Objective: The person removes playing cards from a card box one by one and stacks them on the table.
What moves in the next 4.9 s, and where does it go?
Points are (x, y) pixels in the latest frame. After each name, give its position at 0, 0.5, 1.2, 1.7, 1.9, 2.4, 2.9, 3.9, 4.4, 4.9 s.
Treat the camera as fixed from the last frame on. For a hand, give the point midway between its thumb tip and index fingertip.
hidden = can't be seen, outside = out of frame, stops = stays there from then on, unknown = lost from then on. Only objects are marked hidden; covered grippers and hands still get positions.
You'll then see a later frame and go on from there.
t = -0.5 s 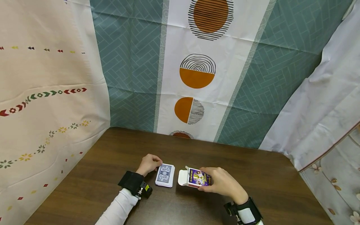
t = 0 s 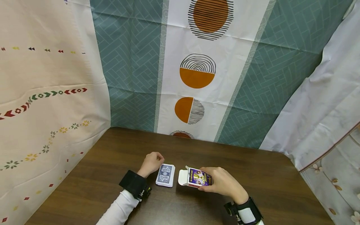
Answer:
blue-backed playing card: hidden hidden hidden (189, 175) (187, 175) (186, 174) (183, 173) (180, 168) (168, 172) (163, 175)
left hand: (163, 162) (185, 178) (186, 179) (183, 175) (181, 173) (177, 171) (175, 167) (169, 157) (162, 158) (161, 161)

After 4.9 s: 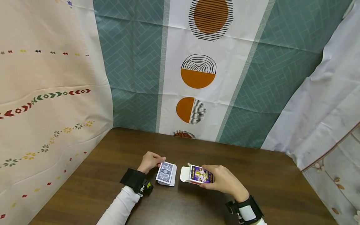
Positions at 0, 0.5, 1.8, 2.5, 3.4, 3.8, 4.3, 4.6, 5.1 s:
blue-backed playing card: hidden hidden hidden hidden (189, 171) (189, 169) (187, 167) (185, 163) (182, 166)
left hand: (162, 160) (161, 161) (187, 176) (187, 177) (186, 175) (183, 171) (178, 167) (174, 164) (173, 158)

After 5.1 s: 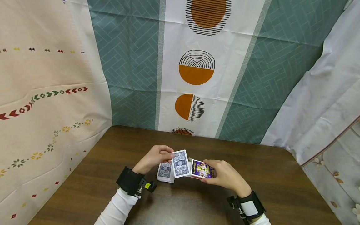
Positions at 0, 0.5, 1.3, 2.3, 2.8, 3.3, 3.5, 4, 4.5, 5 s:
blue-backed playing card: (181, 164) (174, 163) (162, 169) stops
left hand: (172, 156) (167, 152) (158, 158) (158, 159) (168, 157) (186, 172) (186, 174) (187, 176) (185, 172) (179, 168)

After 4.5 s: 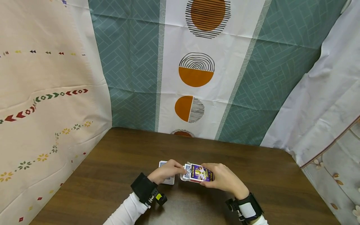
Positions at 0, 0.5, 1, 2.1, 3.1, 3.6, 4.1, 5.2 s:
blue-backed playing card: (187, 172) (185, 169) (183, 164) (165, 165) (163, 166) stops
left hand: (185, 173) (179, 170) (175, 165) (160, 157) (157, 161) (157, 159) (186, 174) (185, 176)

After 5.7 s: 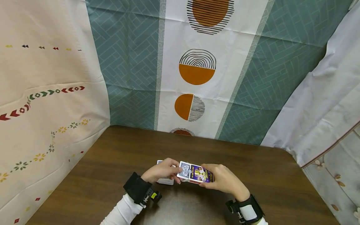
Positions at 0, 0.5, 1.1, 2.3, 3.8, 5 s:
blue-backed playing card: (185, 171) (184, 169) (179, 168) (159, 170) (166, 173) (166, 173)
left hand: (181, 173) (176, 168) (168, 161) (156, 159) (163, 161) (185, 178)

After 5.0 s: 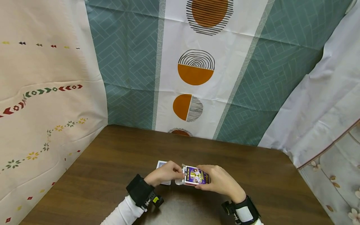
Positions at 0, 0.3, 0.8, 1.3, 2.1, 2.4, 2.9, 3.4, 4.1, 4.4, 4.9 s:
blue-backed playing card: hidden (183, 173) (180, 169) (176, 165) (163, 166) (161, 169) stops
left hand: (182, 179) (181, 175) (173, 171) (166, 163) (157, 157) (157, 160) (157, 162) (157, 162) (181, 176) stops

